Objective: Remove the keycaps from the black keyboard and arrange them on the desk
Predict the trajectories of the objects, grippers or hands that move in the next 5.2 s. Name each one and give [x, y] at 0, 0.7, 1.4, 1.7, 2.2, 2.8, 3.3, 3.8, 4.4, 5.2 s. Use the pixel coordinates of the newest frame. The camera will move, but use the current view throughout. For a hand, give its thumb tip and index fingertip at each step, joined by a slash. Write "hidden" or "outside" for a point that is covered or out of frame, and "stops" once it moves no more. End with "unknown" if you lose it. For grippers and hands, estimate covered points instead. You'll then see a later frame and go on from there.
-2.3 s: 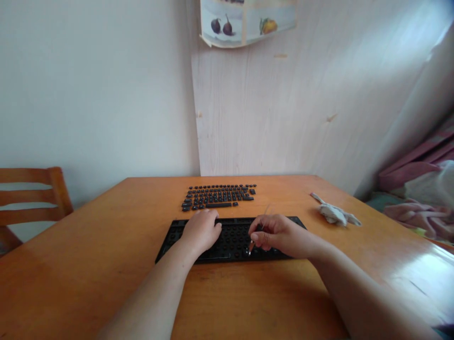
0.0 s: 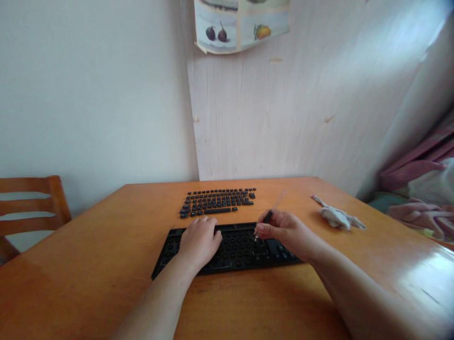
wire keycap puller with black handle: [267, 218] [256, 228] [248, 227] [247, 234] [253, 219] [241, 201] [240, 202] [240, 202] [240, 202] [273, 204]
small black keycap: [256, 240] [238, 231] [233, 225] [234, 226] [241, 217] [242, 209] [240, 209] stops
left hand: [218, 232]/[217, 230] [244, 228]/[240, 231] [232, 223]/[229, 223] [235, 223]/[232, 222] [223, 216]/[223, 218] [214, 211]/[214, 213] [215, 210]/[215, 213] [215, 210]/[215, 213] [216, 210]/[215, 213] [222, 216]/[221, 219]
right hand: [259, 226]/[259, 227] [246, 233]/[244, 230] [247, 231]/[239, 224] [240, 235]/[234, 223] [248, 218]/[242, 214] [246, 209]/[243, 208] [245, 210]/[243, 208] [244, 211]/[242, 208] [244, 211]/[243, 209] [260, 203]/[260, 210]

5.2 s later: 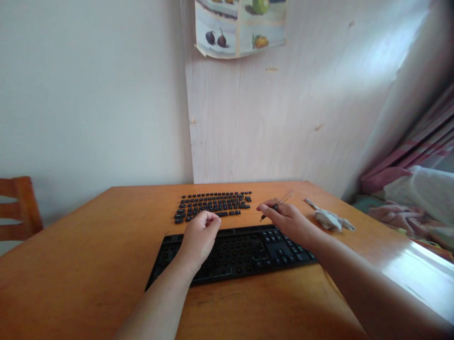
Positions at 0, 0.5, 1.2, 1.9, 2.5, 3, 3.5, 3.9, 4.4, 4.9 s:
wire keycap puller with black handle: [274, 208] [275, 242] [268, 248] [271, 249] [274, 247] [279, 241] [268, 248] [275, 238] [255, 237] [257, 211]
small black keycap: hidden hidden hidden hidden hidden hidden [247, 243] [243, 243] [240, 242] [246, 216]
left hand: [222, 221]/[220, 223] [231, 228]/[230, 230] [231, 232]/[230, 233] [235, 235]/[233, 234] [255, 283]/[242, 233] [252, 244]/[248, 235] [244, 244]/[243, 243] [240, 238]/[237, 238] [241, 236]/[238, 237] [229, 225]/[228, 228]
right hand: [261, 207]/[260, 214] [262, 249]/[265, 255] [259, 259]/[261, 264] [263, 264]/[260, 259] [264, 255]/[266, 255] [268, 246]/[266, 244] [255, 252]/[250, 249] [263, 232]/[261, 241] [248, 244]/[242, 236] [251, 218]/[250, 216]

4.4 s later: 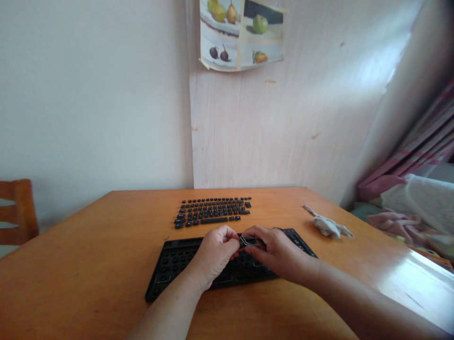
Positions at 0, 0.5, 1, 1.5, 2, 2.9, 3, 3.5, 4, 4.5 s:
wire keycap puller with black handle: [255, 243] [257, 216] [247, 209] [248, 210] [274, 212] [278, 250] [278, 251] [278, 254] [284, 259] [292, 251]
small black keycap: [240, 247] [246, 221] [244, 217] stops
left hand: [242, 241]/[239, 243] [230, 230]/[229, 233] [224, 227]/[224, 229] [224, 227]/[224, 229] [228, 229]/[227, 234] [235, 239]/[236, 240] [236, 240]/[236, 241] [246, 253]/[246, 247] [263, 286]/[254, 246] [263, 288]/[253, 247]
right hand: [248, 250]/[243, 241] [251, 224]/[250, 222] [248, 219]/[248, 218] [248, 219]/[248, 217] [268, 201]/[266, 216] [274, 262]/[272, 258] [272, 264]/[272, 261] [271, 267]/[272, 265] [276, 270]/[274, 265] [281, 257]/[282, 257]

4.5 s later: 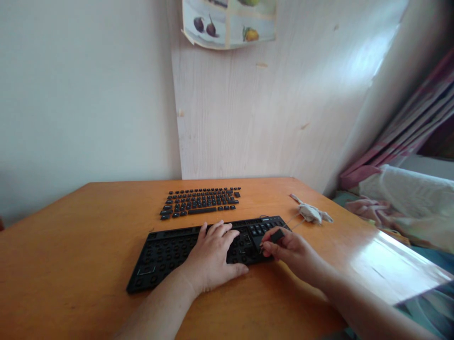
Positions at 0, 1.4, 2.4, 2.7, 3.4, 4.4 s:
wire keycap puller with black handle: [276, 237] [257, 239] [245, 231] [250, 210] hidden [266, 191]
small black keycap: hidden hidden [232, 234] [236, 213] [239, 207] [239, 206]
left hand: [248, 272]/[240, 235] [244, 237]/[248, 243] [233, 236]/[232, 231] [222, 222]/[220, 221] [212, 212]/[211, 216] [212, 214]/[212, 216]
right hand: [266, 243]/[267, 243] [252, 244]/[251, 245] [241, 238]/[236, 236] [242, 216]/[239, 215] [245, 210]/[242, 208] [262, 193]/[261, 200]

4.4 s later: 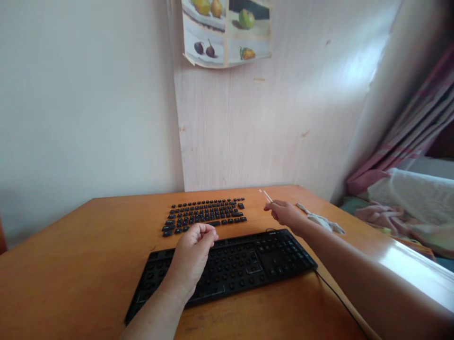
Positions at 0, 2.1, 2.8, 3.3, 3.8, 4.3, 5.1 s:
wire keycap puller with black handle: [272, 202] hidden [294, 208] [280, 222] [276, 226] [276, 222] [268, 227]
left hand: [216, 231]/[216, 233] [264, 297]/[239, 245] [261, 291]/[240, 246] [259, 289]/[239, 247] unknown

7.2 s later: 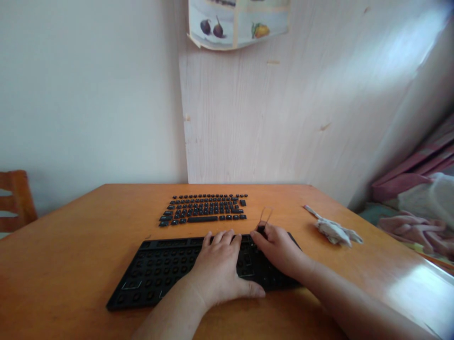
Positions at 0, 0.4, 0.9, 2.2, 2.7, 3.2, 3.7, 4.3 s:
wire keycap puller with black handle: [260, 230] [264, 229] [271, 223] [262, 241] [288, 206] [270, 198] [262, 196] [262, 195]
small black keycap: hidden hidden [253, 232] [246, 236] [273, 205] [261, 200] [255, 198] [255, 198]
left hand: [266, 296]/[242, 237] [265, 295]/[242, 236] [259, 266]/[246, 231] [245, 237]/[243, 229] [233, 234]/[235, 235] [234, 238]/[237, 238] stops
right hand: [252, 233]/[254, 241] [255, 232]/[257, 240] [259, 222]/[262, 229] [254, 239]/[249, 235] [276, 208]/[275, 208] [263, 200]/[263, 200] [256, 198]/[256, 196] [257, 200]/[256, 199]

